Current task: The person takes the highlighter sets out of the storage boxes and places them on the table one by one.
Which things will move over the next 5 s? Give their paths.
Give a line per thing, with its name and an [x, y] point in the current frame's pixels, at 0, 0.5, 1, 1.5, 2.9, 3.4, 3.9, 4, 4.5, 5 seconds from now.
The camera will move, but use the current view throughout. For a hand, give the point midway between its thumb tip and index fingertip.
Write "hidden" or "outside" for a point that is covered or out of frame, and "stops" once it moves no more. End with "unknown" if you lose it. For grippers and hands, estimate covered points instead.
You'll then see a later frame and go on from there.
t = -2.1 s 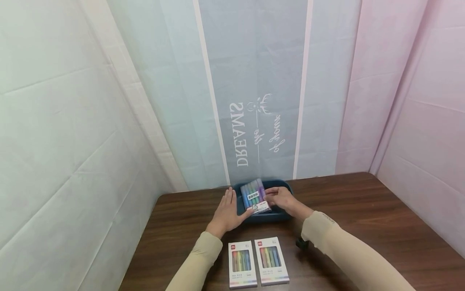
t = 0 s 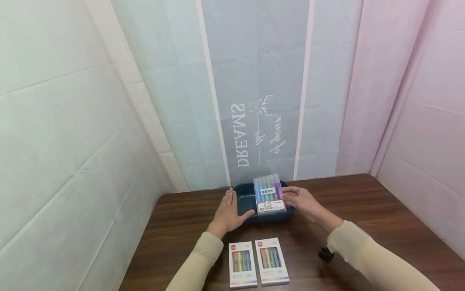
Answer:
clear plastic pack of highlighters: [270, 194] [271, 199] [275, 204] [278, 209] [290, 222] [292, 225] [295, 228] [297, 230] [299, 236] [301, 242]
right hand: [285, 194] [288, 199] [292, 203] [296, 208] [311, 222] [312, 225] [315, 228] [315, 229] [319, 234] [322, 240]

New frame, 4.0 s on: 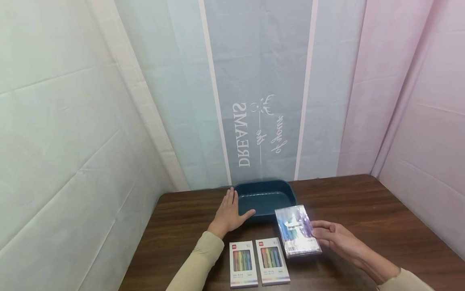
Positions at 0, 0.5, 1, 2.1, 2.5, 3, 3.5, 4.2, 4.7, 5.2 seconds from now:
clear plastic pack of highlighters: [298, 230] [300, 236] [302, 242] [305, 250] [305, 251] stops
right hand: [316, 229] [320, 234] [323, 240] [325, 250] stops

